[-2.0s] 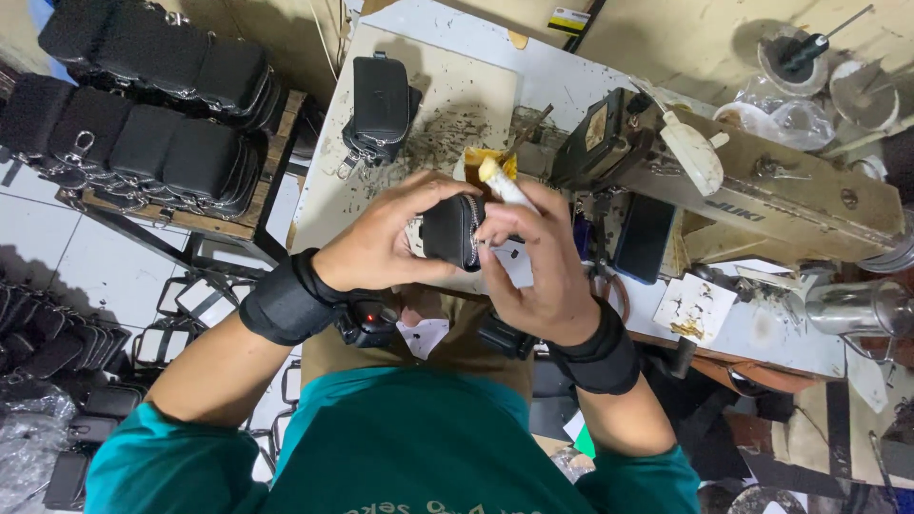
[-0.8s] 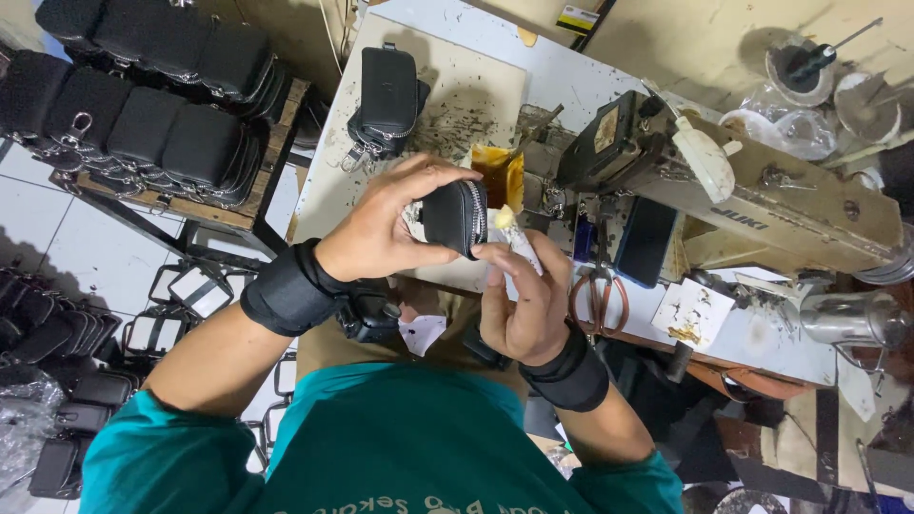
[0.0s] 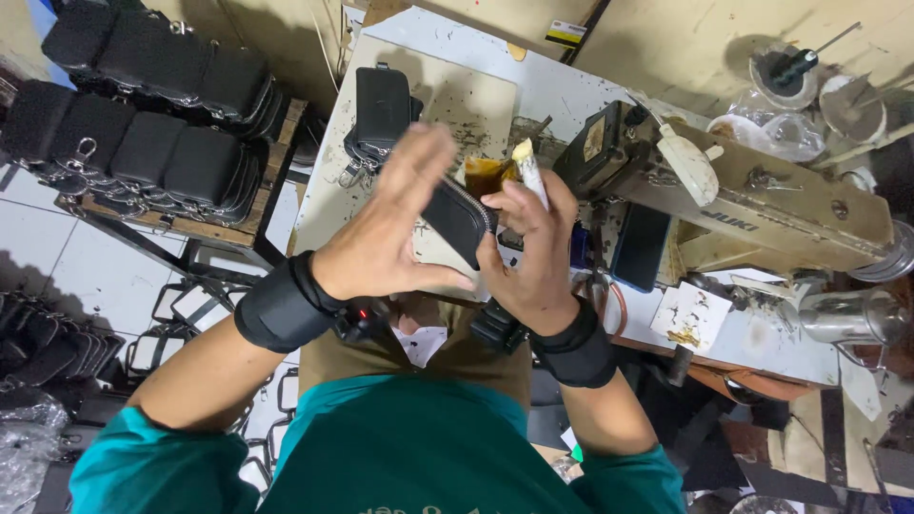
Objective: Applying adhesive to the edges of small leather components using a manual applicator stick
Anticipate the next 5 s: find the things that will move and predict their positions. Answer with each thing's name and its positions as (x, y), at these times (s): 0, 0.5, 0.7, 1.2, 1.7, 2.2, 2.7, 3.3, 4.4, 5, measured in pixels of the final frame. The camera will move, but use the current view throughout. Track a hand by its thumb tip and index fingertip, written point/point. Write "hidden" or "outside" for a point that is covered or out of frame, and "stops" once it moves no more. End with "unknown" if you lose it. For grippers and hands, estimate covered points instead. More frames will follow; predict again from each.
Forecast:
black zippered key pouch with white lining: (457, 218) (464, 203) (466, 206) (468, 228) (462, 213) (462, 214) (461, 224) (455, 225) (426, 199) (429, 199)
white glue applicator stick: (531, 174) (567, 179) (562, 173) (542, 169) (585, 154) (575, 170) (564, 176) (566, 170) (560, 180) (531, 179)
left hand: (475, 281)/(458, 147) (462, 257)/(433, 141) (468, 270)/(444, 142) (462, 302)/(463, 161) (426, 214)/(436, 183) (392, 187)/(402, 191) (396, 196)/(401, 196) (420, 227)/(422, 211) (395, 197)/(396, 187) (401, 198)/(389, 185)
right hand: (489, 230)/(508, 182) (506, 229)/(547, 197) (501, 234)/(548, 184) (488, 215)/(525, 172) (527, 202)/(571, 166) (527, 214)/(558, 184) (522, 218)/(549, 191) (512, 210)/(549, 180) (482, 224)/(545, 183) (515, 226)/(533, 182)

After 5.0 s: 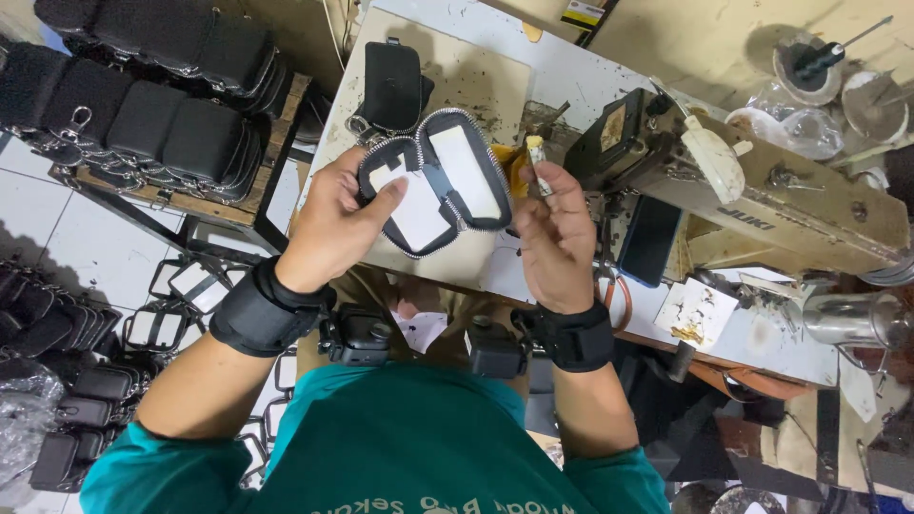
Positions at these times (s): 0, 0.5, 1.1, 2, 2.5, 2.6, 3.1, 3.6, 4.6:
black zippered key pouch with white lining: (434, 183) (475, 175) (500, 179) (448, 200) (443, 215) (443, 215) (384, 210) (378, 216) (382, 221)
white glue applicator stick: (540, 166) (587, 133) (616, 133) (572, 125) (529, 134) (524, 135) (528, 183) (501, 174) (453, 241)
left hand: (405, 181)/(392, 166) (441, 222)/(422, 227) (433, 250)/(442, 249) (417, 204)/(439, 173) (418, 213)/(438, 193) (418, 218)/(437, 197) (364, 214)/(358, 206) (362, 224)/(354, 217) (362, 225)/(346, 224)
right hand: (521, 214)/(541, 170) (521, 181)/(571, 146) (545, 172)/(607, 141) (490, 195)/(565, 140) (445, 225)/(529, 142) (451, 225)/(528, 142) (528, 187)/(525, 175) (504, 169)/(498, 163) (462, 241)/(452, 233)

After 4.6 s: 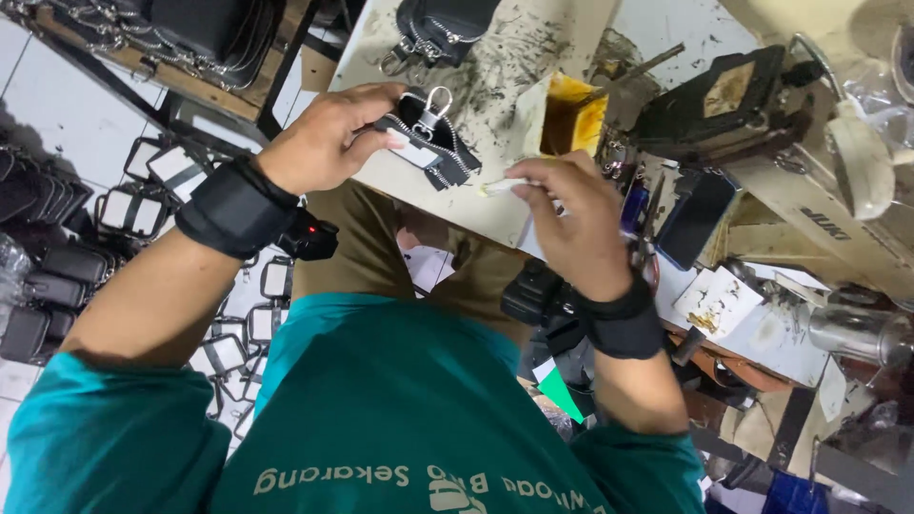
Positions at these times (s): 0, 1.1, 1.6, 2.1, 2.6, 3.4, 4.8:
black zippered key pouch with white lining: (426, 140) (435, 141) (436, 142) (438, 141) (440, 140) (425, 125) (448, 127)
white glue applicator stick: (507, 184) (453, 181) (448, 182) (444, 183) (484, 173) (560, 154) (470, 169)
left hand: (402, 140)/(381, 134) (406, 143)/(409, 119) (408, 144)/(394, 132) (408, 142)/(404, 122) (409, 142)/(417, 100) (404, 125)/(409, 117) (416, 55)/(439, 107)
right hand: (517, 186)/(509, 175) (461, 184)/(454, 179) (488, 186)/(471, 174) (462, 188)/(442, 178) (474, 191)/(452, 182) (584, 159)/(577, 139) (503, 178)/(474, 169)

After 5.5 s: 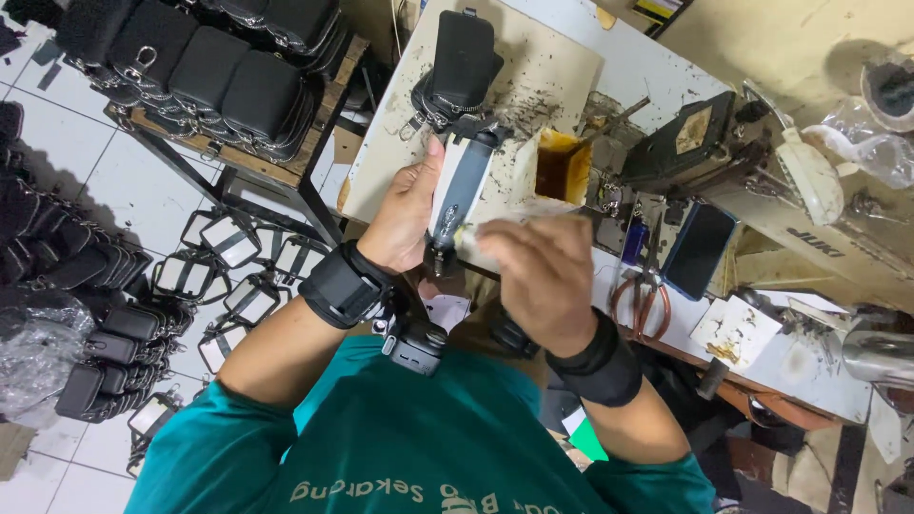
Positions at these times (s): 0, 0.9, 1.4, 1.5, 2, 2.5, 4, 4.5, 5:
black zippered key pouch with white lining: (458, 188) (463, 193) (473, 194) (474, 196) (472, 199) (473, 211) (471, 210) (430, 183) (436, 186)
white glue applicator stick: (470, 236) (479, 235) (472, 232) (472, 237) (489, 230) (558, 233) (565, 176) (578, 174) (577, 174)
left hand: (441, 121)/(473, 172) (449, 137)/(479, 183) (456, 147)/(476, 195) (455, 153)/(472, 200) (454, 156)/(477, 186) (472, 168)/(472, 219) (460, 247)/(461, 230) (425, 202)/(418, 181) (423, 208)/(424, 183)
right hand: (500, 244)/(477, 237) (510, 249)/(482, 243) (507, 243)/(478, 234) (505, 242)/(479, 235) (521, 242)/(498, 233) (587, 231)/(575, 224) (609, 173)/(592, 163) (583, 169)/(585, 163) (585, 165)/(583, 162)

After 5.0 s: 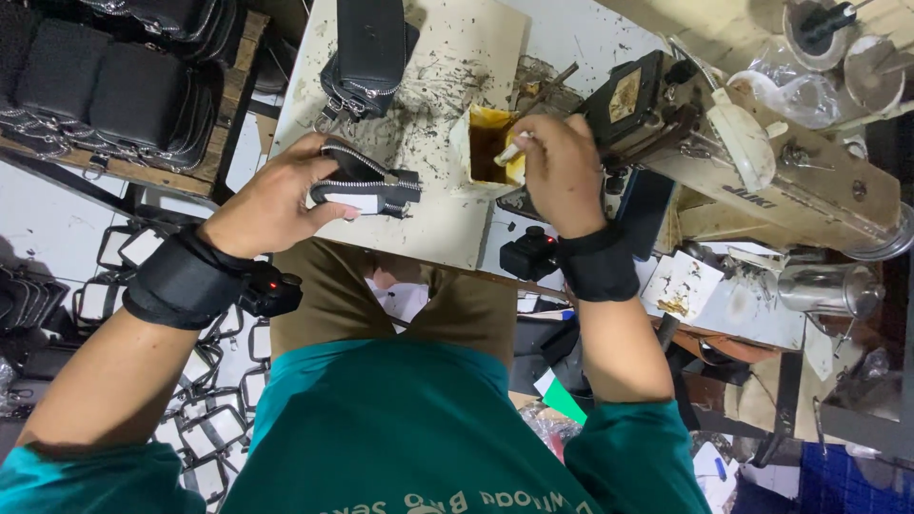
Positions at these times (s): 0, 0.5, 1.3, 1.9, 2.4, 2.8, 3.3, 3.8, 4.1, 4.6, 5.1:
black zippered key pouch with white lining: (363, 184) (364, 204) (374, 209) (376, 209) (379, 208) (378, 207) (380, 205) (348, 181) (330, 174) (344, 180) (380, 176)
white glue applicator stick: (511, 150) (496, 203) hidden hidden hidden (389, 227) (453, 191) (526, 150) (505, 143) (514, 158) (405, 218)
left hand: (352, 209)/(350, 182) (345, 219)/(332, 198) (362, 226)/(347, 202) (363, 224)/(347, 200) (366, 224)/(346, 206) (365, 220)/(349, 199) (363, 220)/(356, 188) (341, 193)/(338, 161) (291, 120)/(324, 152) (305, 128)/(345, 145) (338, 130)/(369, 155)
right hand: (518, 139)/(515, 136) (511, 197)/(506, 188) (413, 219)/(397, 214) (407, 233)/(397, 221) (416, 217)/(394, 207) (406, 233)/(395, 224) (425, 222)/(406, 217) (545, 150)/(538, 141) (515, 134)/(512, 129) (515, 145)/(514, 136) (441, 220)/(414, 215)

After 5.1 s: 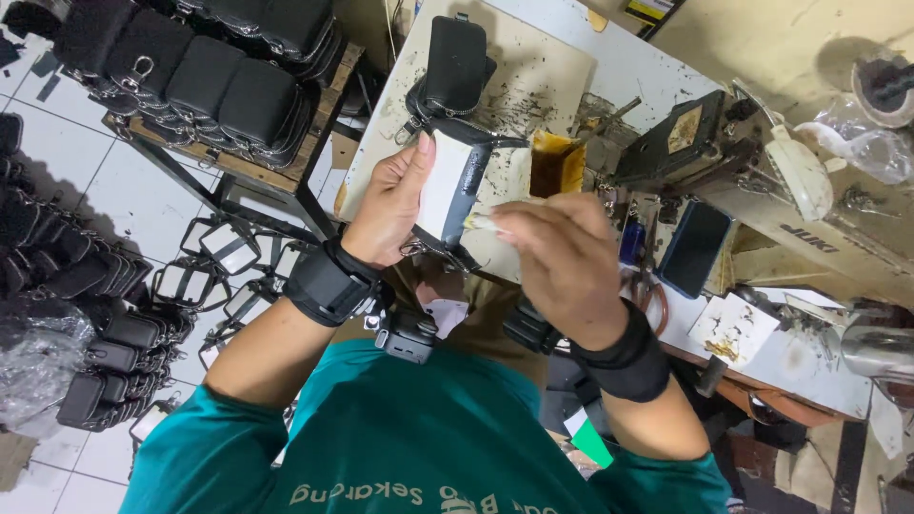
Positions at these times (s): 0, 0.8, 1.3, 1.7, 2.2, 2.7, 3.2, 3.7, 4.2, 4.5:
black zippered key pouch with white lining: (451, 186) (458, 195) (462, 202) (460, 201) (444, 187) (407, 184) (431, 190) (413, 206) (411, 195) (403, 193)
white glue applicator stick: (481, 221) (467, 244) (458, 252) (480, 242) (589, 209) (602, 207) (633, 217) (578, 184) (561, 172) (590, 194)
left hand: (422, 140)/(444, 165) (438, 148)/(459, 186) (447, 151)/(468, 191) (453, 145)/(477, 192) (417, 138)/(438, 163) (381, 138)/(387, 164) (405, 173)/(416, 154) (371, 171)/(376, 184) (365, 168)/(372, 178) (347, 170)/(355, 181)
right hand: (512, 228)/(491, 219) (493, 249)/(468, 232) (494, 259)/(469, 252) (505, 251)/(489, 241) (608, 212)/(606, 207) (622, 209)/(629, 204) (653, 222)/(657, 222) (591, 182)/(591, 177) (572, 182)/(575, 172) (594, 204)/(601, 200)

